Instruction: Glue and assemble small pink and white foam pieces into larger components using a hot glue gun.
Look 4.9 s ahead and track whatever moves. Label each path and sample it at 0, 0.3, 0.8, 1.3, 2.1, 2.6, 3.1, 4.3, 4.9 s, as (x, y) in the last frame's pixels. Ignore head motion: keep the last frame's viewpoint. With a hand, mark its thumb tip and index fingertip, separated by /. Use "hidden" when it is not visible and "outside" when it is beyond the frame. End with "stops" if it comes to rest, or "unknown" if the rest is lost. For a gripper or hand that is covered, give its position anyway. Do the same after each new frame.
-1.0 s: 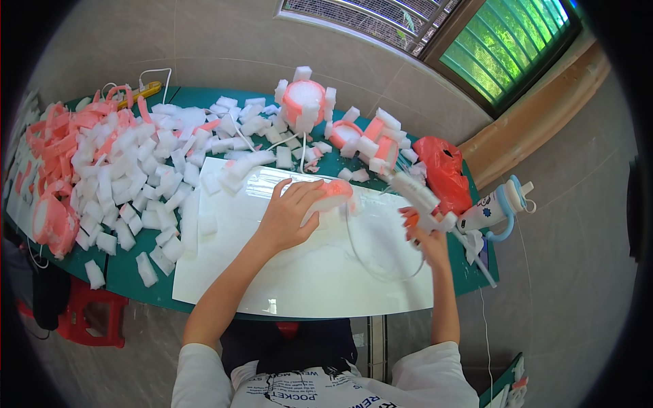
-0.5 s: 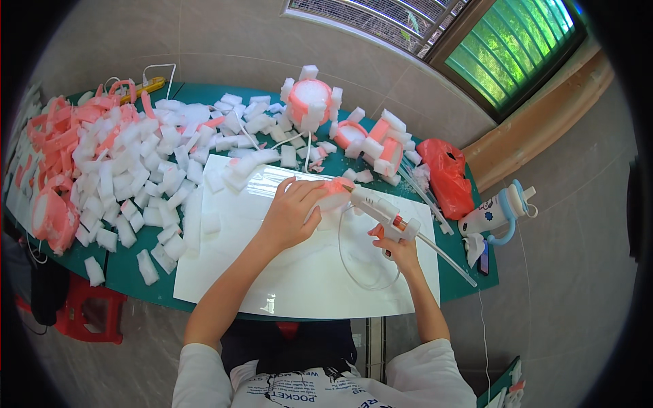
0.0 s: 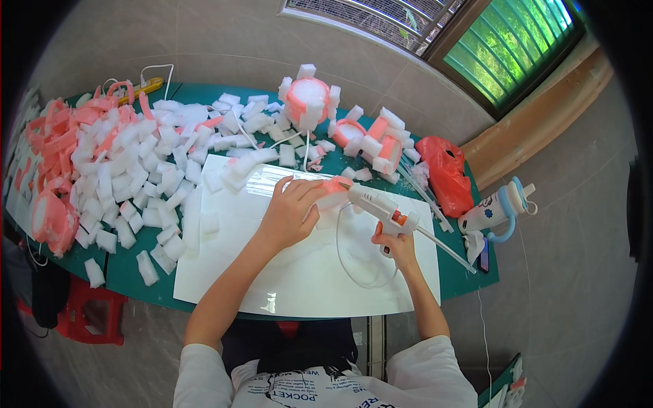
white hot glue gun: (382, 208) (379, 209) (377, 210) (380, 213) (432, 197) stops
white foam block: hidden hidden hidden hidden hidden hidden hidden (141, 175) (362, 181)
right hand: (374, 239)/(379, 231) (373, 243)/(375, 231) (372, 244)/(372, 235) (382, 246)/(374, 228) (428, 207)/(427, 206) (425, 214)/(432, 212) (362, 231)/(362, 224) (138, 162)/(139, 166) (358, 189)/(366, 173)

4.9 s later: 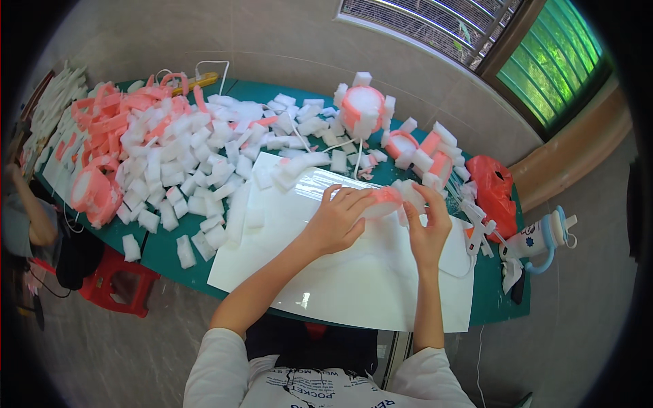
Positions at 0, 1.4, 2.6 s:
white foam block: (411, 196) (390, 206) (390, 205)
right hand: (406, 203)/(416, 188) (381, 218)/(388, 201) (382, 217)/(391, 199)

